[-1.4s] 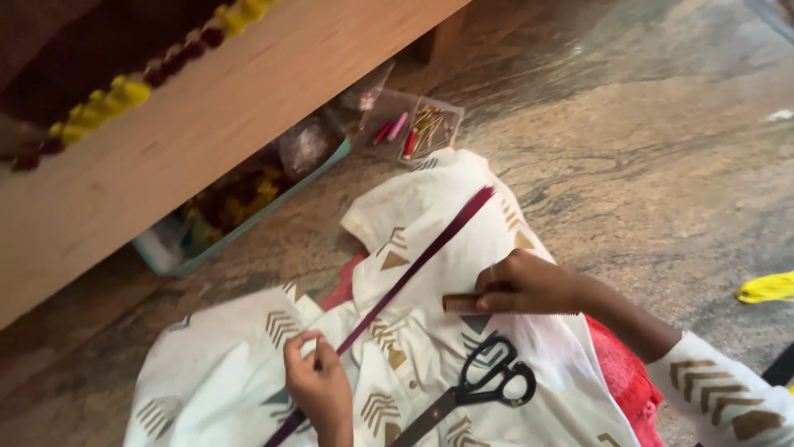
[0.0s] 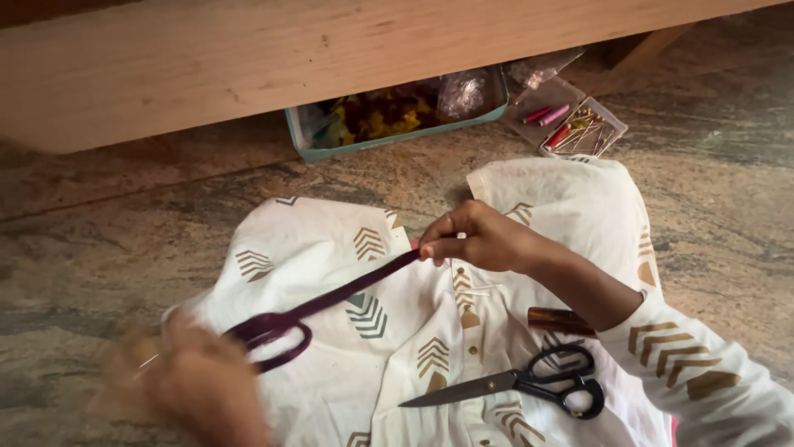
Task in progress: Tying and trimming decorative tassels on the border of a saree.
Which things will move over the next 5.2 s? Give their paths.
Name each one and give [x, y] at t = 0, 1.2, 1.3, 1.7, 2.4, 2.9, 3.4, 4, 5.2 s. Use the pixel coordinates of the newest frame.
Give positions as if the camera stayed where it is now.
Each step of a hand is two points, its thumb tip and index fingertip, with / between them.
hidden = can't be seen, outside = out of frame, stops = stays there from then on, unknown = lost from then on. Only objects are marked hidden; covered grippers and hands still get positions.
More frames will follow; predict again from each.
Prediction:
maroon thread bundle: [288, 320] [301, 316] [306, 315] [299, 320] [277, 333] [273, 341] [281, 335] stops
silver needle: hidden hidden hidden hidden [470, 237] [469, 254] [483, 262] [464, 262] [457, 269]
left hand: [208, 324]/[194, 320] [438, 299]/[437, 286] [436, 293]/[434, 279] [425, 279]/[425, 270] [421, 267]/[422, 258] [437, 263]/[441, 257] [440, 265]/[445, 261] [430, 259]/[434, 257] [423, 258]/[431, 259]
right hand: [426, 249]/[421, 252] [486, 297]/[474, 285] [511, 319]/[500, 313] [474, 298]/[478, 291] [481, 250]/[477, 236] [472, 259]/[470, 254] [471, 267]/[476, 262] [460, 266]/[467, 264] [450, 269]/[457, 269]

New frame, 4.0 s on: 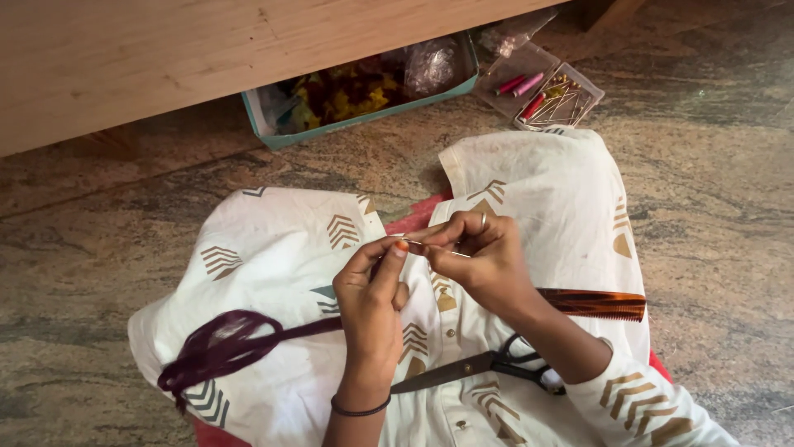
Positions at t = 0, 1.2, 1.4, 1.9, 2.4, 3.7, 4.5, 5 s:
silver needle: [434, 248] [427, 255] [431, 255] [415, 255] [390, 292] hidden hidden hidden
left hand: [399, 246]/[404, 244] [392, 246]/[401, 247] [396, 251]/[403, 246] [389, 250]/[400, 248] [392, 251]/[400, 251] [411, 244]/[415, 238] [369, 234]/[373, 209] [381, 237]/[379, 208]
right hand: [431, 252]/[438, 249] [420, 256]/[427, 255] [425, 257]/[437, 255] [416, 261]/[421, 251] [420, 261]/[403, 240] [430, 245]/[423, 232] [468, 215]/[460, 209] [414, 249]/[414, 252]

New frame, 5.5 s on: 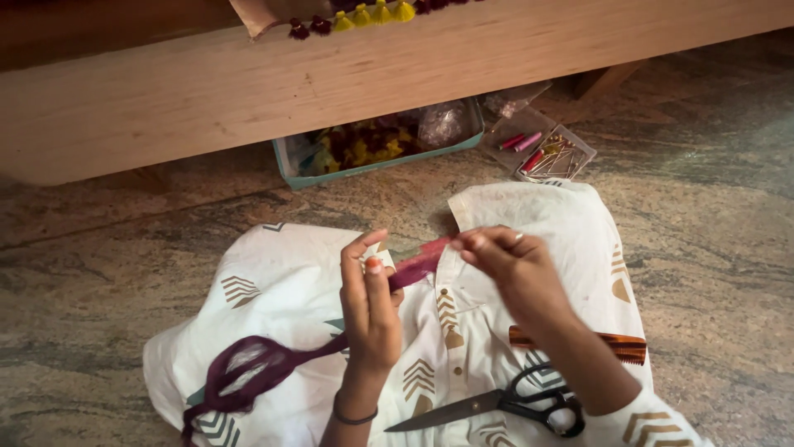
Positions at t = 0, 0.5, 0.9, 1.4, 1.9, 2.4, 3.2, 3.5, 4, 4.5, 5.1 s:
maroon thread bundle: [275, 361] [254, 389] [236, 380] [253, 375] [260, 372] [247, 374] [233, 388] [229, 394] [232, 391] [229, 393] [244, 385]
silver needle: hidden hidden hidden hidden hidden hidden [430, 271] [423, 277] [410, 269] [412, 289] [404, 288]
left hand: [375, 261]/[382, 236] [365, 277]/[372, 250] [391, 298]/[365, 268] [419, 356]/[401, 344] [420, 358]/[416, 349] [395, 327]/[391, 321] [385, 286]/[390, 283] [384, 287]/[388, 282] [371, 283]/[376, 280] [371, 301]/[375, 296] [376, 294]/[380, 292]
right hand: [475, 244]/[463, 242] [531, 213]/[519, 196] [392, 326]/[384, 315] [408, 349]/[409, 345] [422, 354]/[420, 353] [441, 300]/[429, 294] [424, 275]/[423, 271] [423, 275]/[427, 276] [413, 273]/[413, 272] [415, 283]/[417, 288] [414, 290]/[418, 291]

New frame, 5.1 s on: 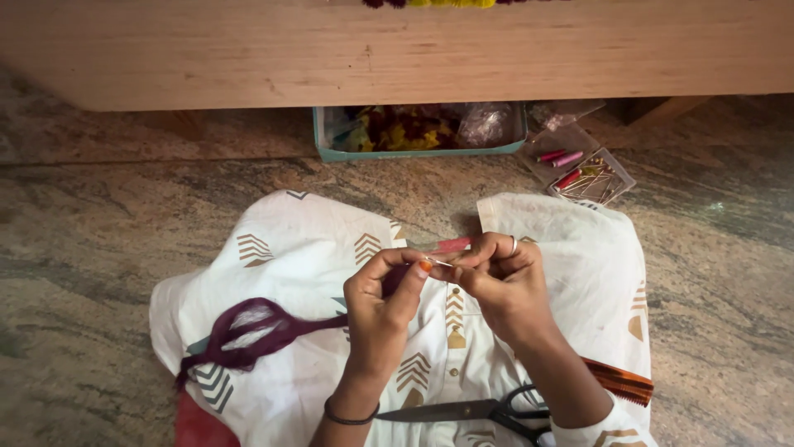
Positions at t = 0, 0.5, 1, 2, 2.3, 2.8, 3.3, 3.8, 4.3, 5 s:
maroon thread bundle: [283, 328] [286, 329] [291, 329] [303, 334] [306, 325] [307, 324] [311, 324] [308, 323] [307, 328] [308, 320]
silver needle: [449, 266] [439, 267] [429, 270] [438, 292] [451, 310] hidden hidden hidden [456, 280] [464, 256]
left hand: [422, 266]/[425, 265] [409, 259]/[414, 264] [409, 259]/[416, 260] [389, 250]/[428, 267] [452, 291]/[447, 259] [442, 271]/[444, 273] [448, 258]/[442, 259] [475, 300]/[444, 278] [438, 269]/[432, 256] [459, 256]/[450, 254]
right hand: [458, 270]/[464, 271] [448, 269]/[451, 269] [439, 281]/[442, 280] [446, 269]/[444, 266] [451, 267]/[441, 268] [464, 270]/[455, 269] [455, 264]/[452, 256] [452, 271]/[442, 276] [470, 255]/[474, 227] [477, 266]/[469, 262]

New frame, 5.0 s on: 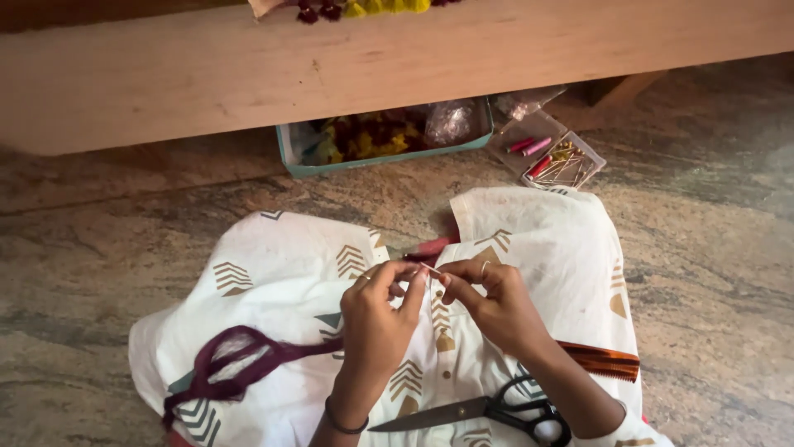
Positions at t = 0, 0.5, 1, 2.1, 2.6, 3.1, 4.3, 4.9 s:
maroon thread bundle: [270, 354] [272, 354] [370, 281] [494, 63] [528, 121] hidden [756, 116] [580, 256]
brown tortoiseshell comb: [577, 359] [577, 359] [577, 359] [577, 359] [577, 359] [577, 359] [557, 374] [637, 255]
silver needle: [432, 269] [419, 285] hidden hidden hidden hidden outside hidden
left hand: [423, 272]/[414, 270] [410, 277]/[406, 282] [330, 327]/[337, 328] [440, 228]/[443, 228] [492, 233]/[495, 232] [463, 226]/[460, 211] outside [493, 274]/[505, 279]
right hand: [445, 279]/[438, 275] [426, 300]/[429, 286] [501, 187]/[499, 185] unknown

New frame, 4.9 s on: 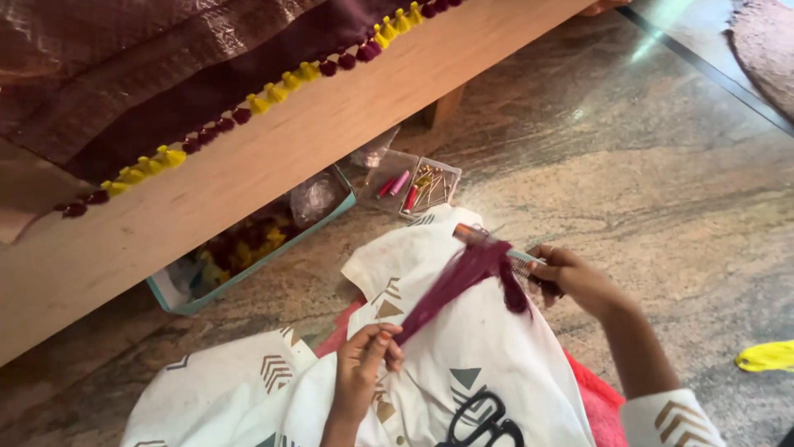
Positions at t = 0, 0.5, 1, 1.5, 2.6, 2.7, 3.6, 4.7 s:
maroon thread bundle: [457, 276] [445, 306] [469, 300] [531, 175] [404, 301] [408, 304] [410, 300] [407, 296]
brown tortoiseshell comb: [502, 250] [536, 301] [593, 257] [585, 302] [485, 274] [481, 269] [404, 312] [447, 233]
left hand: [385, 335]/[400, 332] [340, 337]/[354, 329] [412, 293]/[419, 277] [507, 139]/[524, 130] [325, 385]/[328, 368] [330, 389]/[333, 371] [344, 376]/[345, 361] [337, 371]/[338, 365]
right hand: [530, 267]/[527, 276] [572, 303]/[565, 299] [594, 264]/[609, 243] [592, 273]/[598, 279] [459, 277]/[448, 260] [466, 272]/[455, 253] [440, 301]/[426, 290] [463, 257]/[466, 246]

